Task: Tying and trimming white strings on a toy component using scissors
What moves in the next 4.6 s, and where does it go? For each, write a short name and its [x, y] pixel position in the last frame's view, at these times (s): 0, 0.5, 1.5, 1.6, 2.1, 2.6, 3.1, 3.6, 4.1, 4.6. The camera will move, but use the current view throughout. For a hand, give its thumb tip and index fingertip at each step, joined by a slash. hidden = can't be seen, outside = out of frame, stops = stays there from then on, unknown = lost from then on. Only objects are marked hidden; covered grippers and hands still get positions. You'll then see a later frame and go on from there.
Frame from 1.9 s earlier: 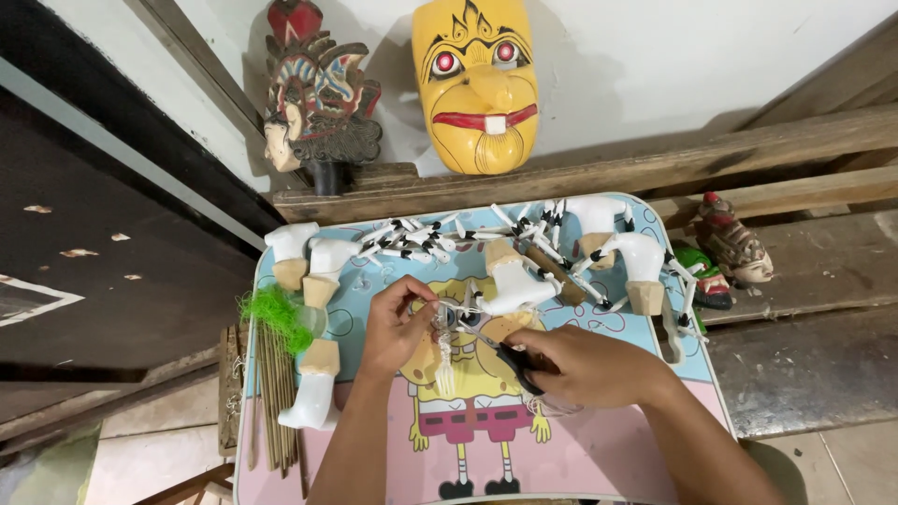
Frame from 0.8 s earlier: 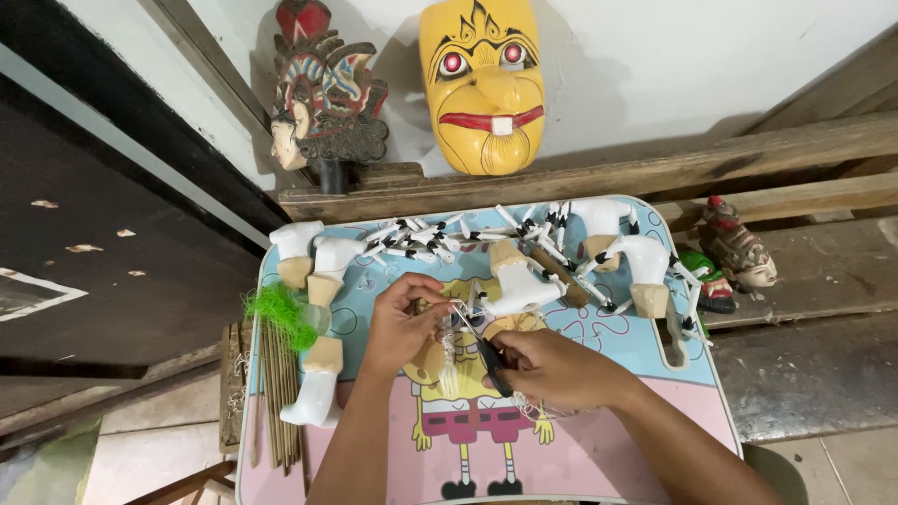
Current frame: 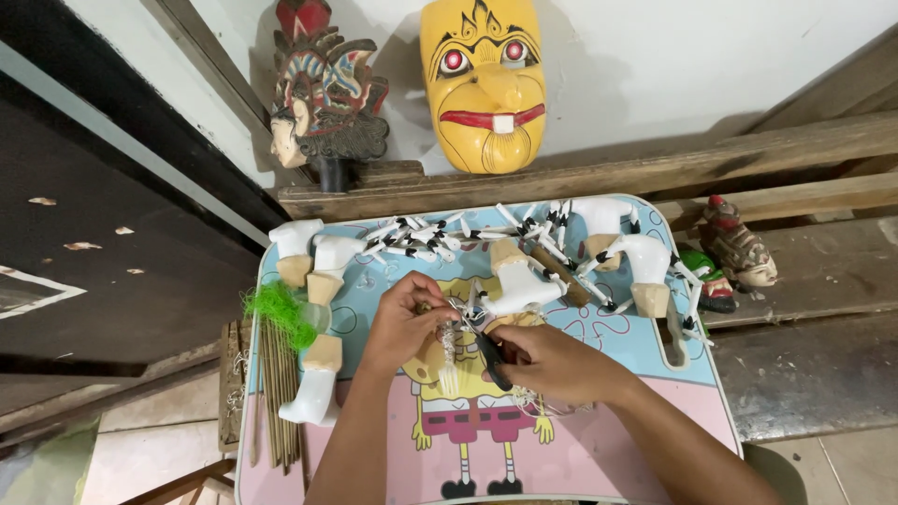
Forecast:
right hand: [499, 374]/[485, 360] [499, 370]/[483, 355] [502, 372]/[489, 364] [498, 373]/[486, 362] [495, 370]/[488, 366] [496, 368]/[491, 369] [491, 360]/[483, 363] stops

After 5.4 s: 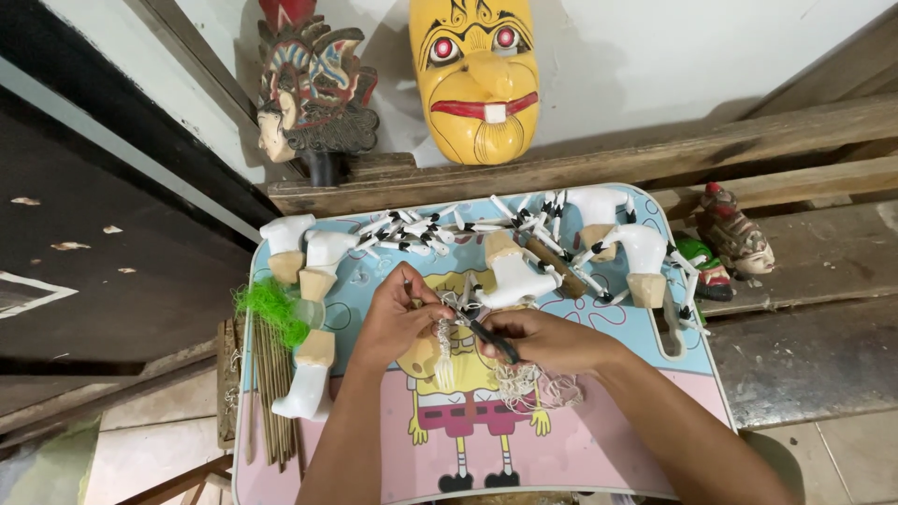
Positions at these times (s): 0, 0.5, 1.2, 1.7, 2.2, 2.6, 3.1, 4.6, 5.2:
black-handled scissors: [485, 334] [486, 328] [493, 338] [486, 336] [494, 335] [483, 386] [470, 402] stops
white wooden puppet torso with arms: [514, 275] [514, 275] [514, 275] [514, 275] [514, 275] [506, 278] [505, 279] [491, 270] [490, 274]
short white string: [462, 307] [459, 304] [460, 304] [460, 310] [443, 292] [438, 284] [432, 283] [454, 293] [476, 305]
left hand: [452, 309]/[420, 293] [454, 309]/[424, 294] [452, 310]/[429, 294] [457, 317]/[431, 301] [444, 291]/[421, 281] [424, 277]/[425, 262] [418, 280]/[424, 270] [432, 288]/[447, 286] [467, 315]/[467, 290]
right hand: [478, 352]/[483, 357] [484, 346]/[488, 354] [485, 355]/[485, 365] [481, 352]/[481, 360] [482, 351]/[482, 344] [500, 402]/[493, 387] [495, 407]/[488, 400] [470, 317]/[465, 312] [475, 309]/[473, 304]

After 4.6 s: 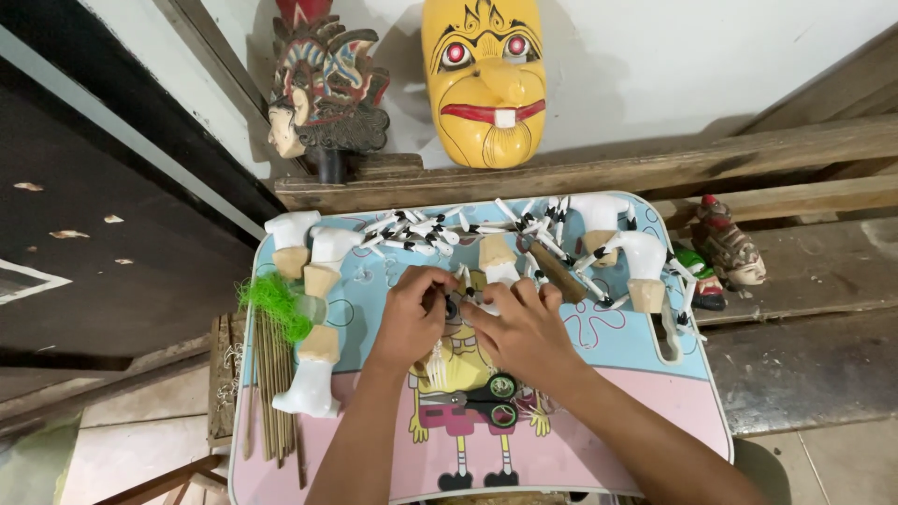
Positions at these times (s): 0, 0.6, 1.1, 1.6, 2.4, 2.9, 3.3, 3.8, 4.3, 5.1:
white wooden puppet torso with arms: [500, 271] [499, 274] [495, 280] [491, 285] [487, 281] [491, 296] [491, 286] [489, 281] [492, 279] [486, 298]
short white string: [460, 293] [483, 305] [476, 318] [457, 320] [475, 299] [482, 296] [483, 309] [466, 299] [467, 293] [480, 297]
left hand: [438, 288]/[453, 286] [473, 315]/[474, 289] [471, 309]/[473, 306] [462, 319]/[463, 306] [464, 295]/[453, 286] [477, 298]/[457, 288] [483, 318]/[479, 316] [473, 302]/[469, 297] [475, 302]/[468, 299] [480, 299]/[478, 296]
right hand: [476, 317]/[470, 312] [482, 309]/[480, 304] [474, 327]/[472, 325] [453, 349]/[451, 343] [488, 301]/[485, 298] [491, 288]/[488, 286] [491, 304]/[492, 299] [475, 313]/[467, 308] [477, 307]/[474, 308] [478, 296]/[480, 288]

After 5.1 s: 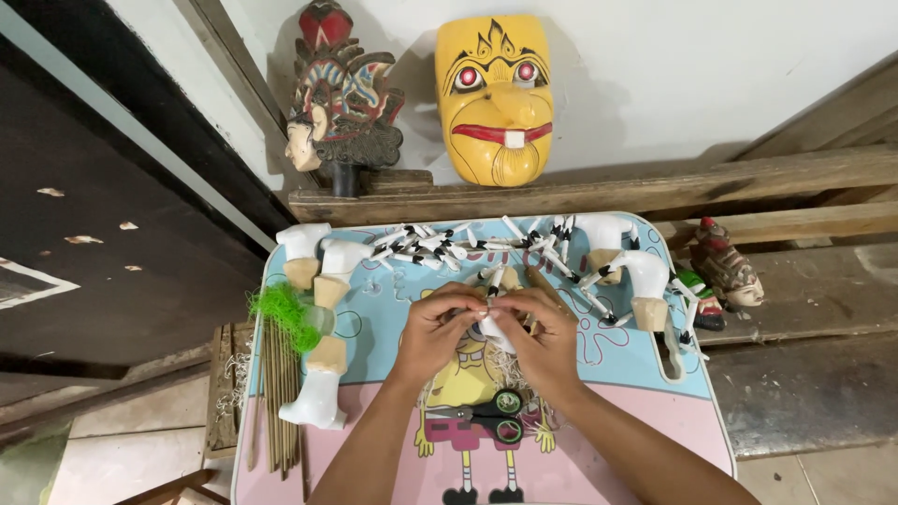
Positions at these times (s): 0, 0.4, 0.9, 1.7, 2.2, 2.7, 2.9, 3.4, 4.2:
short white string: [488, 310] [482, 308] [478, 307] [486, 321] [476, 330] [474, 334] [474, 330] [482, 319] [493, 309]
left hand: [488, 313]/[486, 309] [487, 311]/[484, 307] [485, 313]/[479, 311] [499, 334]/[495, 309] [487, 320]/[484, 312] [476, 318]/[471, 319] [480, 326]/[477, 327] [480, 313]/[477, 313] [483, 308]/[481, 304]
right hand: [487, 310]/[489, 301] [487, 311]/[489, 304] [487, 321]/[480, 308] [490, 323]/[488, 322] [480, 343]/[477, 344] [483, 349]/[475, 344] [473, 350]/[469, 351] [491, 325]/[491, 323] [504, 317]/[529, 295]

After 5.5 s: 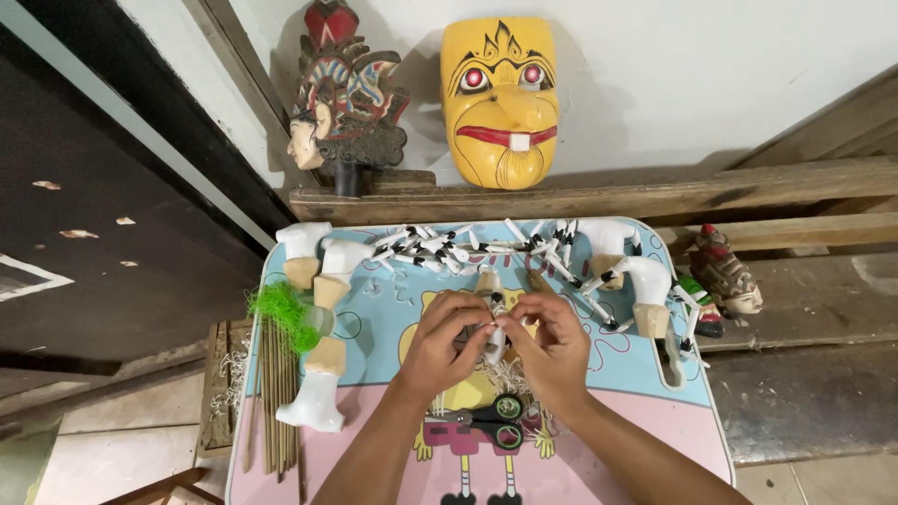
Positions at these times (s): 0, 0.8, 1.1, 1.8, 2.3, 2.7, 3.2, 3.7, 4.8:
short white string: [495, 321] [498, 322] [492, 322] [482, 330] [481, 331] [481, 331] [477, 338] [481, 336] [491, 305]
left hand: [493, 322]/[492, 320] [490, 321]/[493, 319] [489, 321]/[489, 318] [483, 323]/[481, 327] [485, 323]/[486, 322] [474, 328]/[489, 317] [478, 327]/[476, 325] [483, 328]/[480, 326] [478, 306]/[480, 305]
right hand: [498, 321]/[520, 296] [500, 324]/[514, 292] [499, 339]/[494, 301] [490, 330]/[491, 334] [490, 345]/[487, 341] [484, 344]/[477, 345] [482, 352]/[473, 356] [481, 348]/[487, 349] [506, 307]/[504, 301]

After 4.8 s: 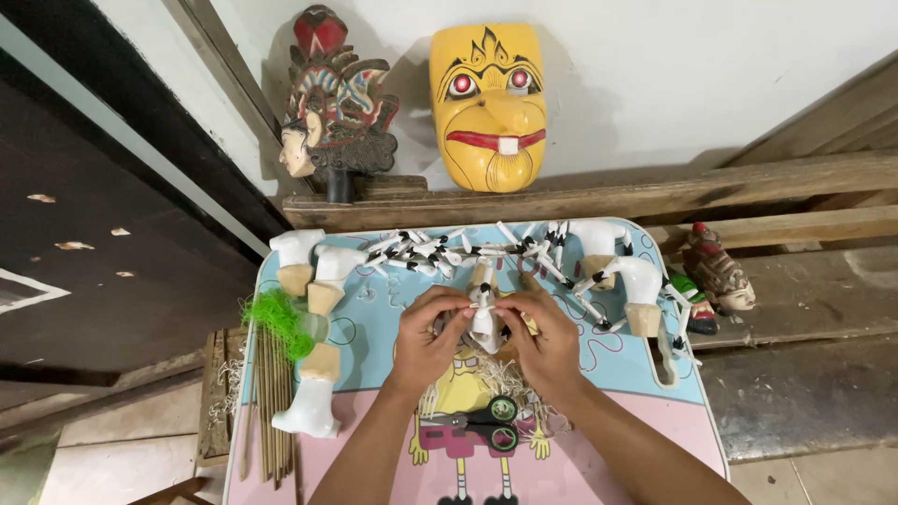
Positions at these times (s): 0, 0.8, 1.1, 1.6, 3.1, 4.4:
short white string: [483, 307] [486, 318] [479, 332] [469, 337] [491, 316] [485, 317]
left hand: [471, 308]/[472, 307] [486, 327]/[480, 314] [478, 333]/[476, 347] [473, 322]/[473, 329] [484, 318]/[488, 315] [485, 316]/[484, 311]
right hand: [498, 308]/[495, 302] [501, 316]/[503, 307] [486, 338]/[491, 326] [475, 353]/[478, 349] [490, 317]/[519, 284] [493, 316]/[488, 309]

